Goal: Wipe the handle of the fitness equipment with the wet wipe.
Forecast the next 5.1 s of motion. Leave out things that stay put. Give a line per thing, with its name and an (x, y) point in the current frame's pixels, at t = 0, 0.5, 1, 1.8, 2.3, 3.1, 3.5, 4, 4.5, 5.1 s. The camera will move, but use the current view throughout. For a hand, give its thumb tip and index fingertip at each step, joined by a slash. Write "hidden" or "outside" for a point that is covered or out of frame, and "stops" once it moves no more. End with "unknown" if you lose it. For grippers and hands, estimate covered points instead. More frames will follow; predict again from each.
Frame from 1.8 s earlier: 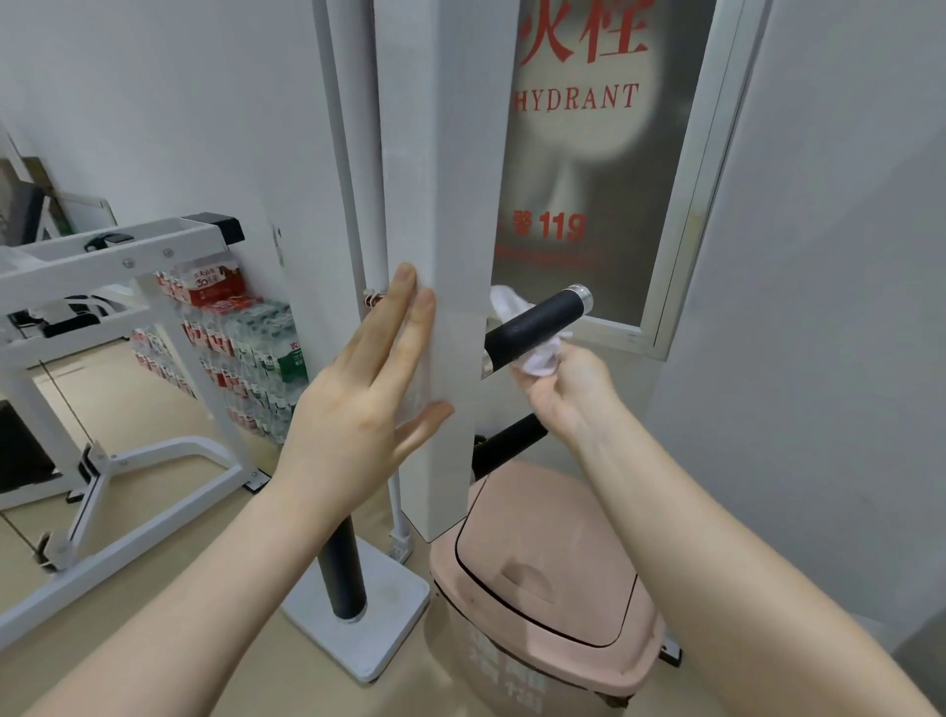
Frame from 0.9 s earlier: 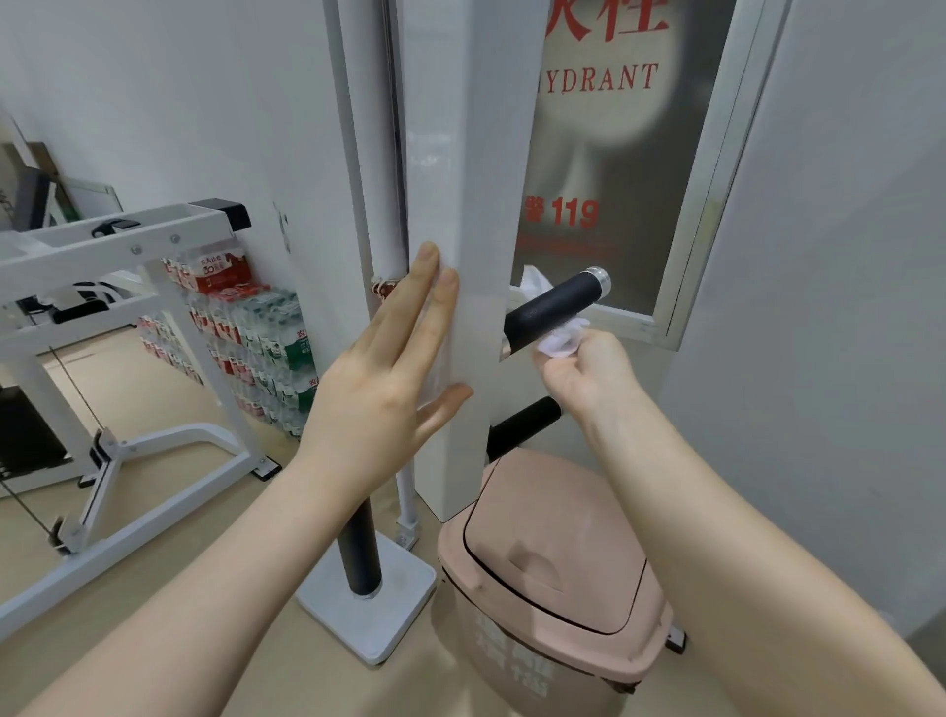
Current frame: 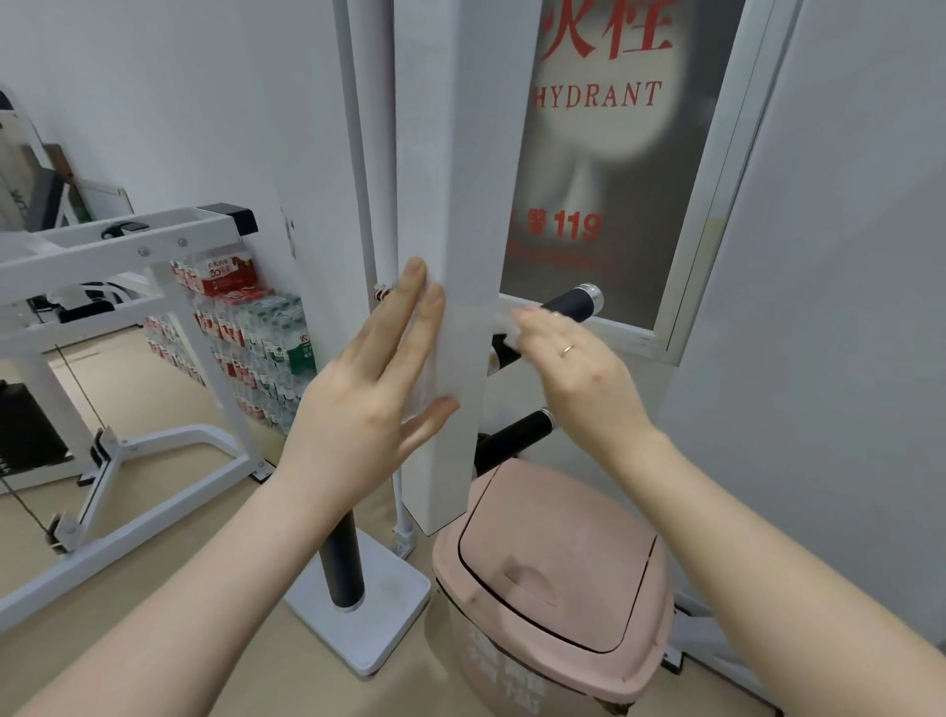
white wet wipe: (513, 325) (521, 310) (576, 335) outside hidden hidden hidden hidden hidden hidden
left hand: (454, 388)/(429, 283) (457, 394)/(432, 288) (492, 448)/(482, 312) unknown
right hand: (551, 347)/(522, 325) (567, 329)/(529, 317) (626, 374)/(587, 341) outside unknown

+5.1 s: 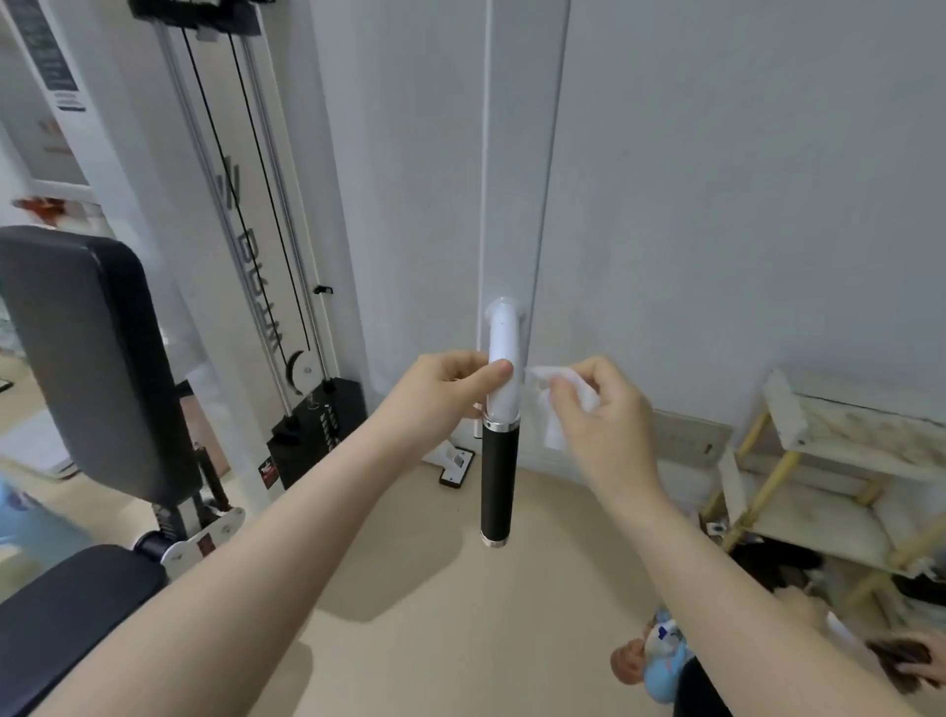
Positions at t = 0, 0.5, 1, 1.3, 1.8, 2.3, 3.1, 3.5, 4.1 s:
white wet wipe: (562, 399) (482, 494) (439, 440) (446, 481) (462, 481) (457, 473) (456, 471) (447, 510) (475, 500)
left hand: (508, 361)/(517, 381) (486, 360)/(492, 371) (464, 356)/(457, 362) (478, 360)/(469, 364) (491, 363)/(488, 369) (498, 404)/(475, 359) (496, 408)/(484, 371) (500, 406)/(489, 375) (508, 406)/(510, 384)
right hand: (556, 375)/(564, 395) (489, 444)/(468, 456) (442, 431)/(438, 401) (431, 476)/(441, 463) (446, 466)/(466, 462) (440, 473)/(468, 434) (456, 474)/(476, 401) (497, 515)/(472, 515) (501, 463)/(470, 445)

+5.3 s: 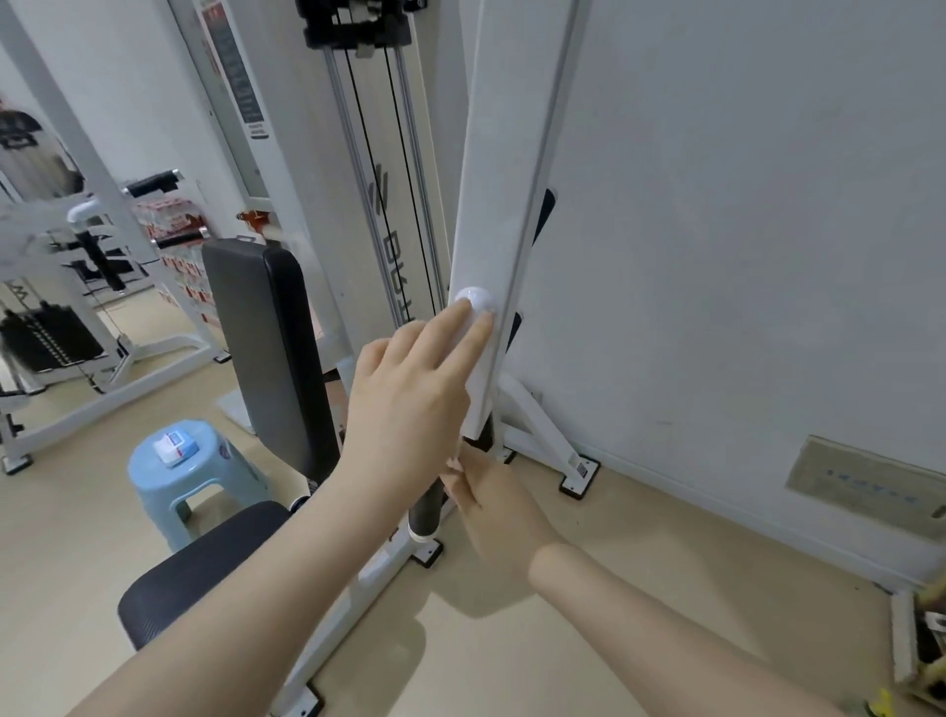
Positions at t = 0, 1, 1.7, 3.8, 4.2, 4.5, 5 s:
white wet wipe: (455, 464) (448, 326) (449, 323) (476, 330) (543, 249) (528, 208) (549, 204)
left hand: (434, 382)/(477, 320) (376, 326)/(410, 288) (367, 324)/(405, 289) (395, 332)/(423, 301) (418, 337)/(439, 310) (439, 349)/(465, 318) (463, 363)/(484, 322)
right hand: (438, 452)/(423, 474) (454, 377)/(426, 348) (453, 321)/(430, 315) (472, 329)/(470, 331) (546, 266)/(527, 250) (525, 259)/(493, 233) (545, 266)/(499, 228)

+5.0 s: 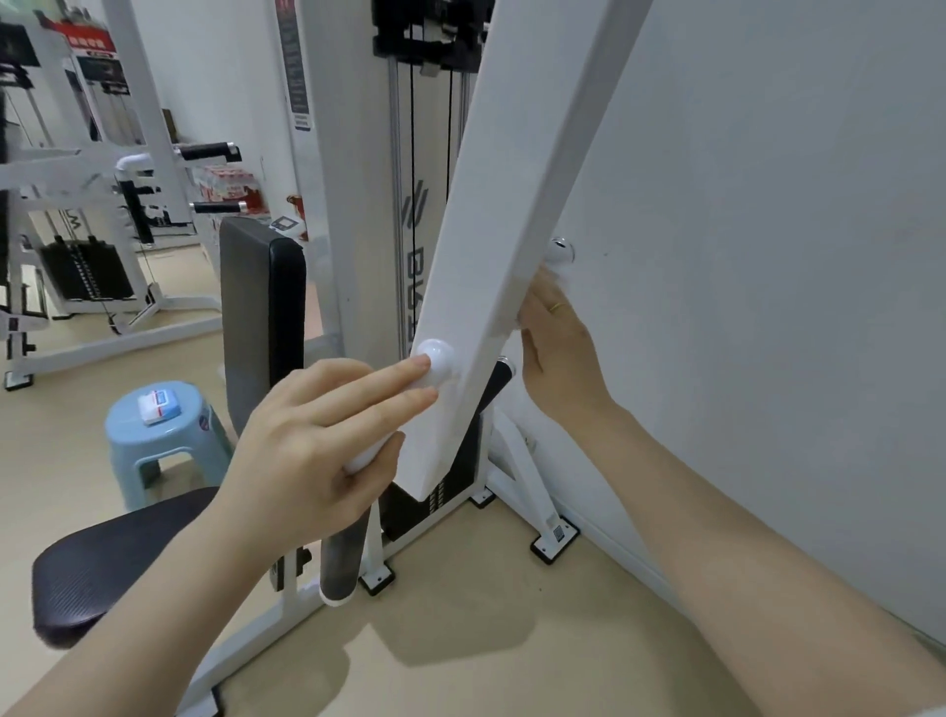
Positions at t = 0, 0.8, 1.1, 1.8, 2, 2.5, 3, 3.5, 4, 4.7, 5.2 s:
white wet wipe: (556, 262) (584, 271) (590, 285) (570, 327) (557, 340) (574, 255) (559, 254) (551, 318) (528, 393) (533, 385) (537, 461)
left hand: (399, 423)/(433, 382) (439, 435)/(467, 412) (451, 450)/(480, 424) (449, 447)/(479, 424) (447, 443)/(476, 424) (436, 434)/(465, 422) (431, 428)/(449, 421) (430, 430)/(459, 411) (436, 434)/(459, 417) (441, 438)/(466, 423) (467, 473)/(493, 442)
right hand: (538, 326)/(495, 275) (589, 313)/(559, 258) (588, 326)/(540, 279) (572, 302)/(561, 302) (552, 314)/(543, 322) (539, 303)/(506, 301) (561, 247)/(551, 282) (548, 304)/(551, 316) (539, 391)/(515, 393) (539, 388)/(522, 372) (559, 442)/(525, 448)

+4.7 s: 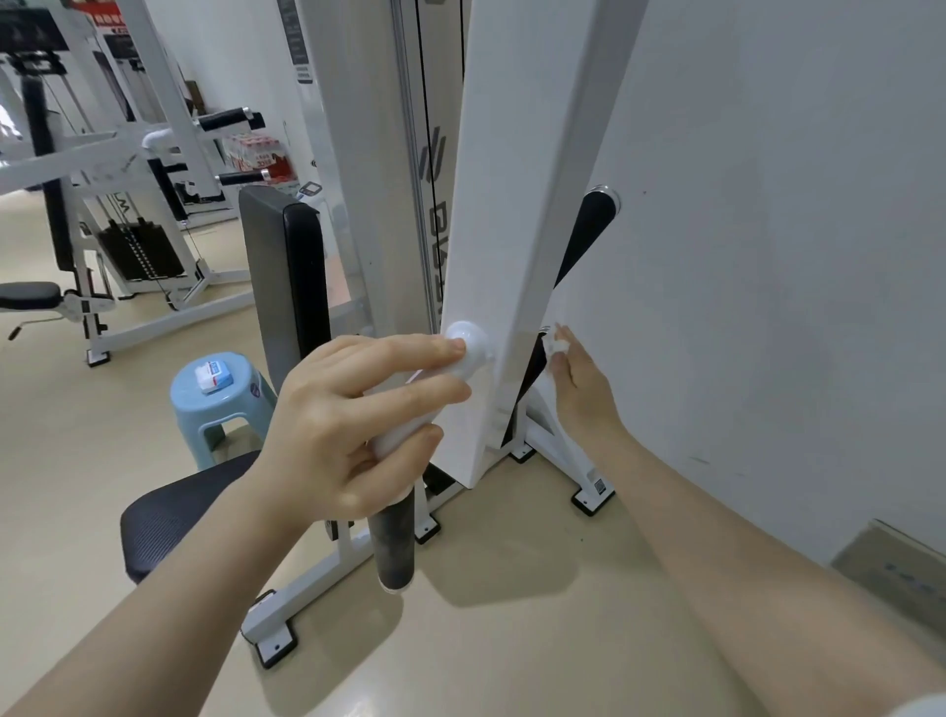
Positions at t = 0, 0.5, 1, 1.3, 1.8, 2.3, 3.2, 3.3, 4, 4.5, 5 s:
white wet wipe: (554, 343) (552, 425) (684, 509) (427, 524) outside outside outside outside outside outside outside
left hand: (436, 408)/(465, 390) (462, 444)/(491, 411) (630, 587)/(629, 437) (449, 593)/(440, 432) outside outside outside outside outside outside outside
right hand: (560, 346)/(542, 330) (576, 404)/(539, 412) (715, 503)/(664, 451) (446, 527)/(398, 503) outside outside outside outside outside outside outside

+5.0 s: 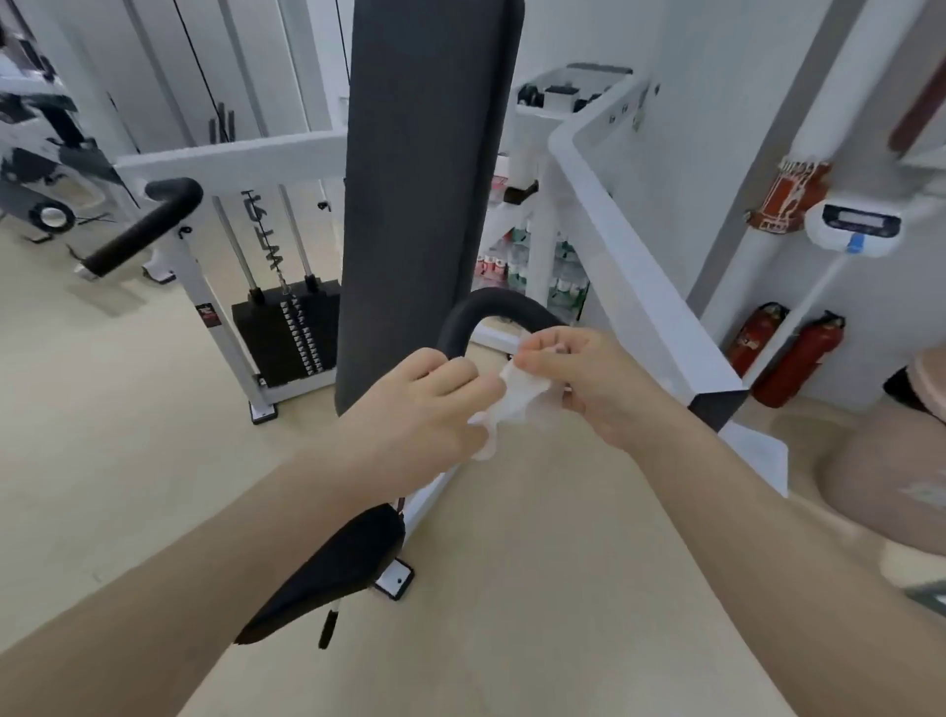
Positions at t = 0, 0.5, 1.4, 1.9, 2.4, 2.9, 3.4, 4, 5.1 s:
white wet wipe: (513, 399) (438, 337) (446, 365) (464, 317) (499, 309) (543, 332) (542, 327) (491, 297) (465, 306)
left hand: (449, 404)/(465, 438) (436, 454)/(426, 446) (425, 473)/(426, 454) (423, 424)/(428, 393) (443, 377)/(441, 335) (444, 381)/(446, 344) (444, 386)/(446, 345) (446, 382)/(457, 343) (418, 369)/(434, 338)
right hand: (512, 357)/(518, 359) (453, 366)/(426, 327) (461, 383)/(429, 388) (507, 358)/(439, 336) (481, 315)/(510, 278) (543, 330)/(548, 303) (544, 337)/(553, 308) (493, 307)/(484, 279) (437, 346)/(448, 307)

